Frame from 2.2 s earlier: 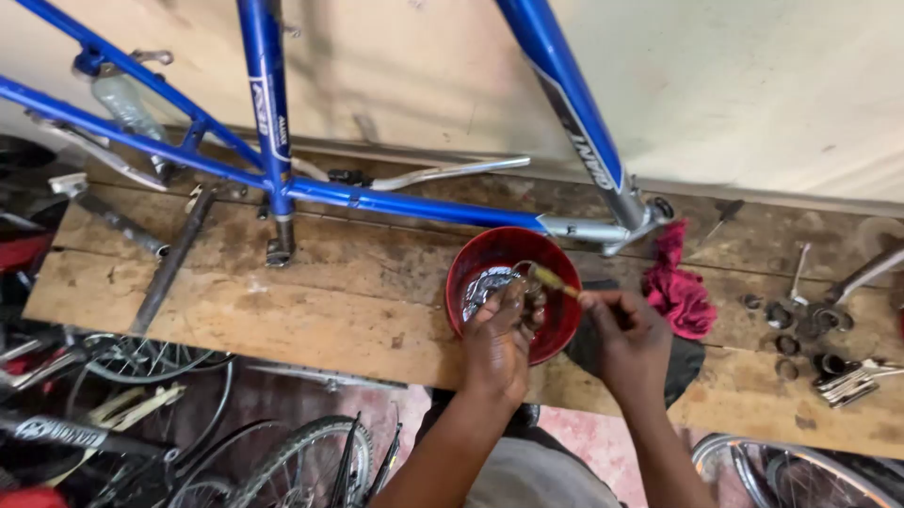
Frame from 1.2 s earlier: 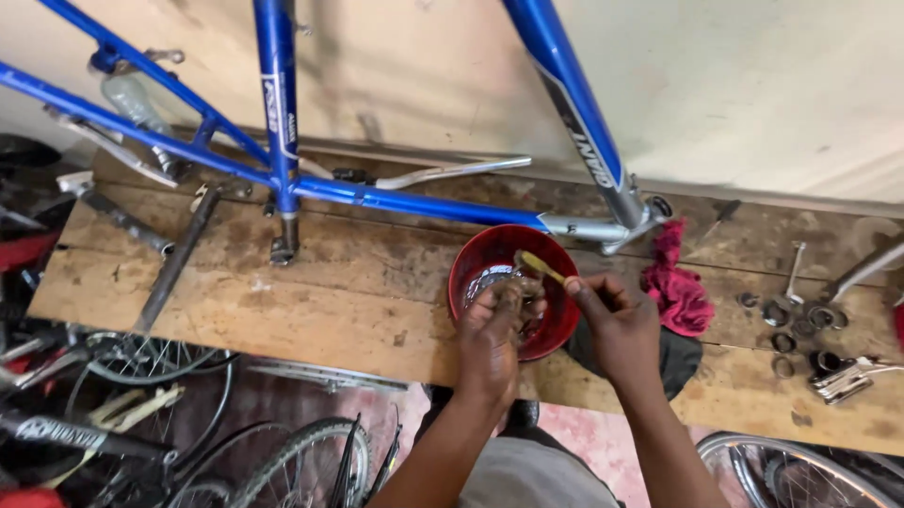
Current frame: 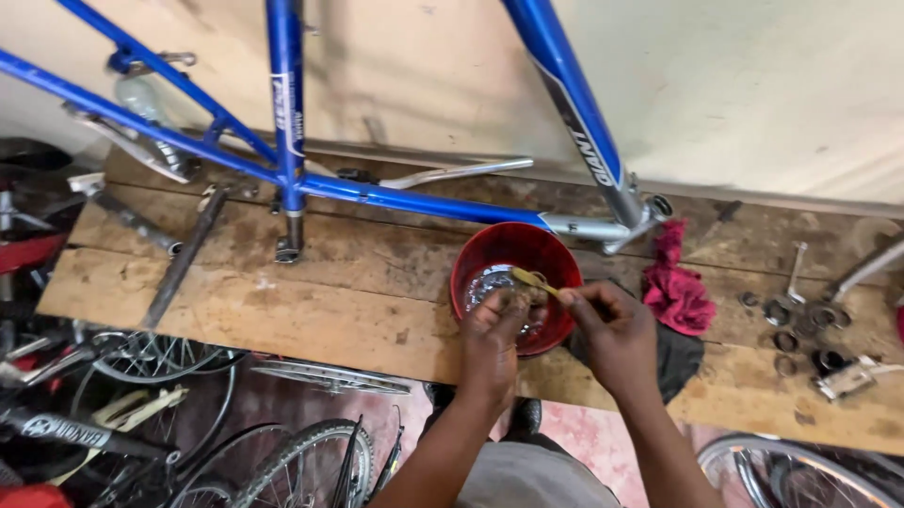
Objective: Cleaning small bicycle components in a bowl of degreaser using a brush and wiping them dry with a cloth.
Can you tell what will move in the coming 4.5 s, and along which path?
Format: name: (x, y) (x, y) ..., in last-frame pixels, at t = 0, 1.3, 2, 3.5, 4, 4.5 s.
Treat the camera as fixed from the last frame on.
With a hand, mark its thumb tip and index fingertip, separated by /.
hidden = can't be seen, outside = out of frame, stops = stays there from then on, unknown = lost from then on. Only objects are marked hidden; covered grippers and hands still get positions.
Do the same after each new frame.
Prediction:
yellow toothbrush: (547, 288) (547, 292) (575, 290) (535, 278) (553, 284) (571, 290)
metal ball bearing ring: (528, 296) (529, 291) (517, 270) (496, 269) stops
left hand: (527, 298)/(531, 295) (522, 303)/(523, 300) (504, 284)/(510, 280) (497, 275)/(501, 275) (489, 281)/(490, 273) (494, 262)/(501, 255)
right hand: (561, 292)/(564, 297) (561, 298)/(563, 301) (592, 299)/(594, 302) (559, 298)/(544, 289) (523, 292)/(525, 305) (601, 309)/(591, 294)

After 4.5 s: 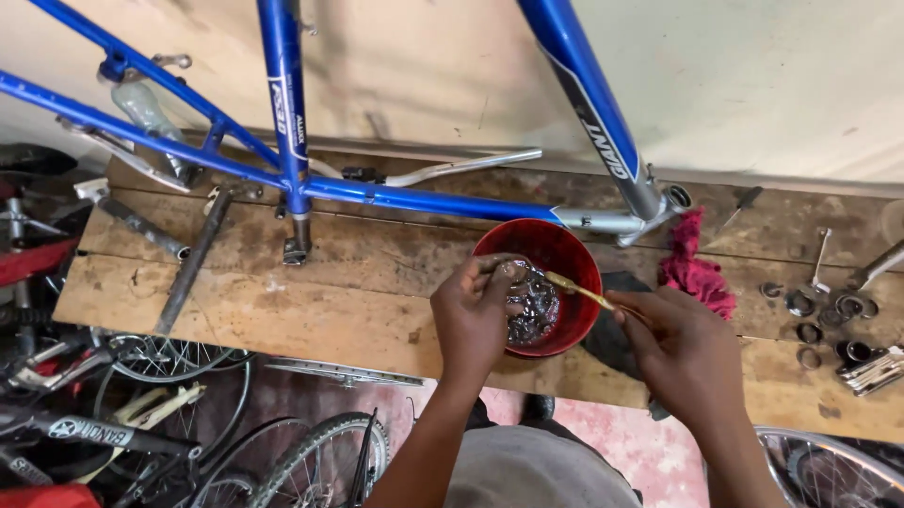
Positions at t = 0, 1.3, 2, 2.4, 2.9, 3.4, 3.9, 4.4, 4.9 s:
yellow toothbrush: (589, 295) (558, 298) (560, 288) (556, 294) (573, 304) (581, 303) (574, 316) (562, 312) (562, 312)
metal ball bearing ring: (514, 271) (562, 290) (541, 295) (539, 298) (546, 282) (520, 272) (566, 260) (680, 274) (679, 280)
crimson rag: (694, 274) (694, 274) (694, 274) (694, 274) (694, 274) (694, 274) (694, 274) (693, 272) (815, 314)
left hand: (509, 269)/(515, 260) (550, 285)/(554, 299) (531, 281)/(542, 284) (531, 286)/(539, 292) (536, 287)/(537, 284) (514, 276)/(516, 279) (560, 266)/(558, 269) (675, 283)/(671, 280) (675, 279)/(671, 283)
right hand: (621, 315)/(610, 298) (586, 318)/(578, 305) (590, 316)/(579, 298) (587, 323)/(576, 302) (600, 334)/(591, 313) (599, 328)/(590, 304) (595, 324)/(594, 306) (699, 304)/(708, 296) outside/(887, 294)

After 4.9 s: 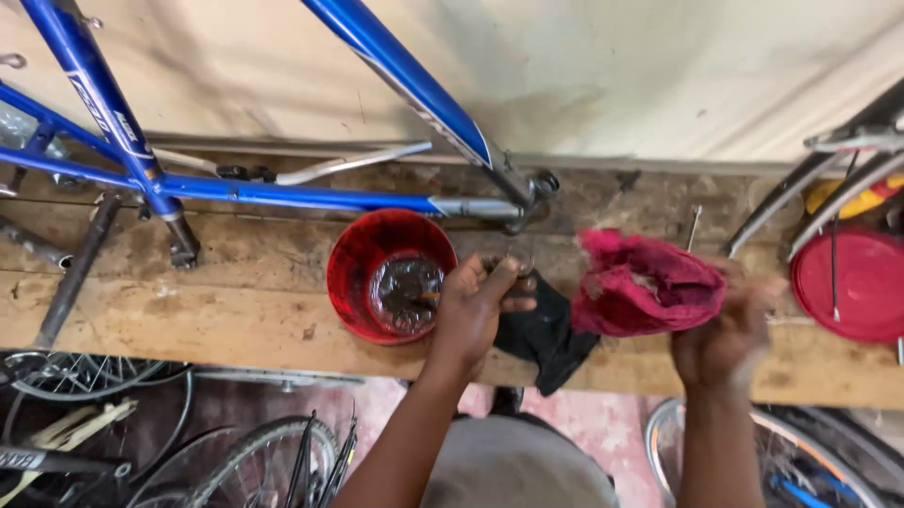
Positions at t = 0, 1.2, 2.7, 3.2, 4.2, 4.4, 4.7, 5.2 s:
metal ball bearing ring: (520, 261) (573, 322) hidden hidden hidden hidden (545, 278) (559, 275)
crimson rag: (646, 286) (569, 304) (560, 321) (571, 293) (589, 323) (572, 302) (568, 308) (586, 302)
left hand: (513, 260)/(516, 264) (571, 320)/(575, 323) (551, 294)/(577, 294) (544, 294)/(559, 277) (529, 293)/(534, 282) (560, 282)/(563, 279) (552, 275)/(541, 258) (543, 268)/(553, 283)
right hand: (776, 291)/(703, 264) (588, 295)/(590, 297) (574, 238)/(578, 281) (602, 243)/(572, 266) (584, 257)/(566, 292) (614, 254)/(592, 287) (584, 272)/(570, 274) (623, 269)/(590, 283)

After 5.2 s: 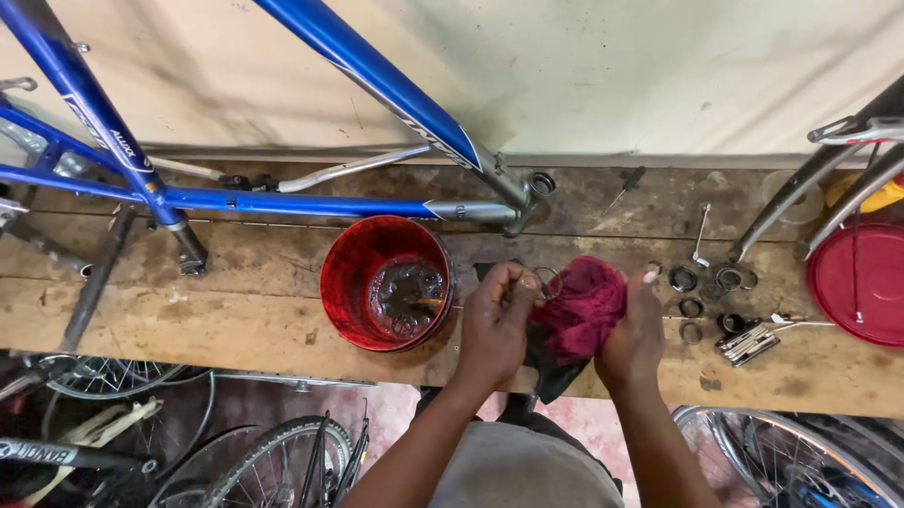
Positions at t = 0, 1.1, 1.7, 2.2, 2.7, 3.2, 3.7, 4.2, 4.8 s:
metal ball bearing ring: (545, 282) hidden (534, 268) (549, 271) (539, 265) (557, 278) (555, 285) (535, 283) (518, 278)
crimson rag: (579, 308) (548, 296) (555, 339) (573, 315) (550, 317) (568, 342) (561, 338) (549, 329) (556, 342)
left hand: (528, 275)/(540, 291) (542, 276)/(541, 307) (520, 255)/(537, 271) (539, 264)/(553, 295) (537, 272)/(526, 283) (532, 278)/(536, 284) (546, 292)/(560, 279) (548, 285)/(545, 288) (518, 255)/(552, 242)
right hand: (616, 274)/(583, 289) (560, 254)/(563, 289) (568, 290)/(554, 289) (554, 269)/(554, 274) (554, 282)/(556, 289) (569, 292)/(565, 293) (551, 307)/(559, 311) (542, 300)/(543, 311) (588, 279)/(573, 284)

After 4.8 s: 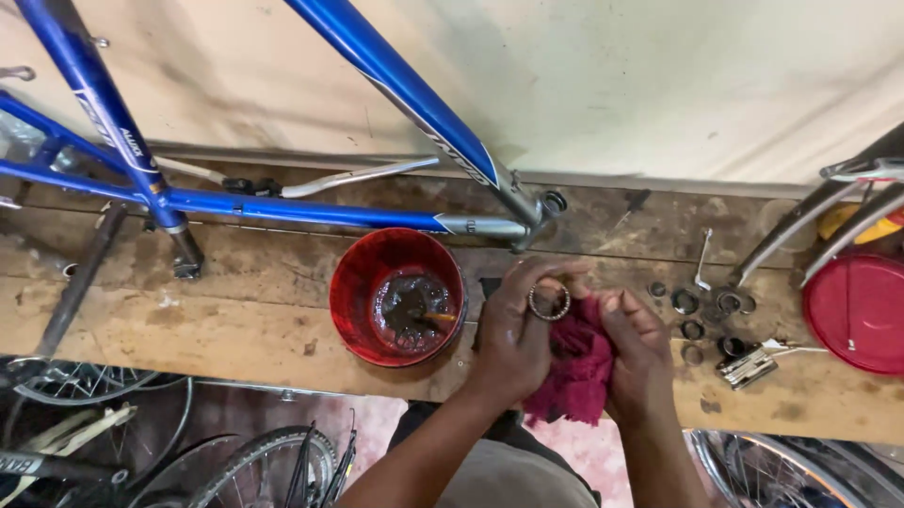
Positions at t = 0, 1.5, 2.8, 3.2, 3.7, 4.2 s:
metal ball bearing ring: (549, 299) (571, 325) (570, 330) (575, 317) (591, 335) (584, 331)
crimson rag: (572, 361) (585, 348) (587, 367) (598, 345) (582, 352) (583, 354)
left hand: (552, 277)/(584, 265) (547, 303)/(566, 340) (554, 310)/(566, 343) (543, 299)/(565, 328) (566, 308)/(584, 347) (564, 306)/(580, 344)
right hand: (606, 300)/(589, 304) (609, 295)/(585, 281) (581, 317)/(584, 323) (673, 309)/(626, 308) (618, 293)/(601, 309) (602, 295)/(591, 314)

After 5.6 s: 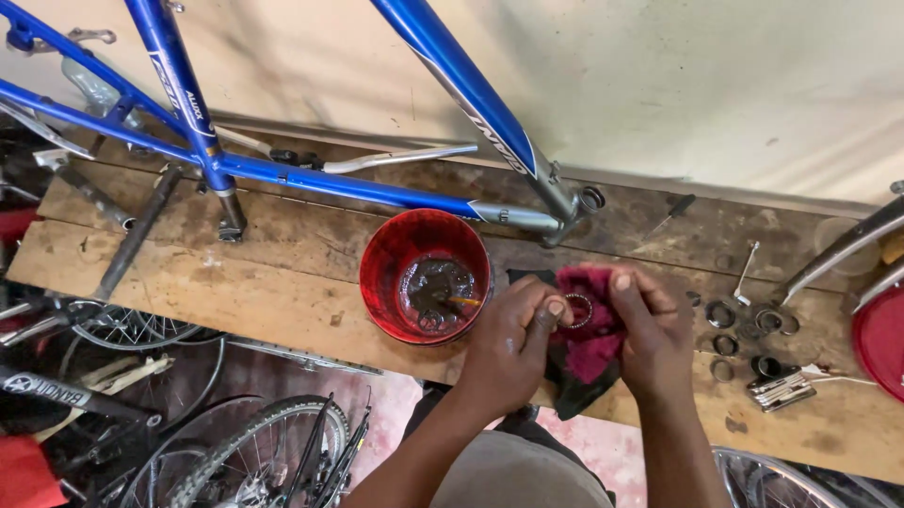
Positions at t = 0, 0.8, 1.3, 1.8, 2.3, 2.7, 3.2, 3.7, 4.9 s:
metal ball bearing ring: (573, 310) (582, 303) (541, 326) (538, 320) (538, 320) (538, 320) hidden hidden hidden
crimson rag: (590, 320) (586, 337) (673, 366) (576, 359) (571, 298) (565, 260) (540, 258) stops
small red plastic bucket: (425, 277) (425, 277) (425, 277) (425, 277) (425, 277) (425, 277) (425, 277) (446, 292) (418, 279)
left hand: (558, 296)/(570, 319) (565, 292)/(580, 313) (537, 326)/(538, 333) (586, 369)/(595, 338) (558, 366)/(584, 305) (400, 275)/(415, 248) (381, 239)/(386, 223) (391, 260)/(382, 242) (370, 243)/(357, 227)
right hand: (612, 262)/(585, 259) (605, 267)/(587, 306) (716, 308)/(699, 333) (596, 375)/(568, 346) (608, 249)/(616, 297) (580, 226)/(590, 257) (449, 300)/(458, 279) (476, 330)/(480, 335) (464, 297)/(472, 299)

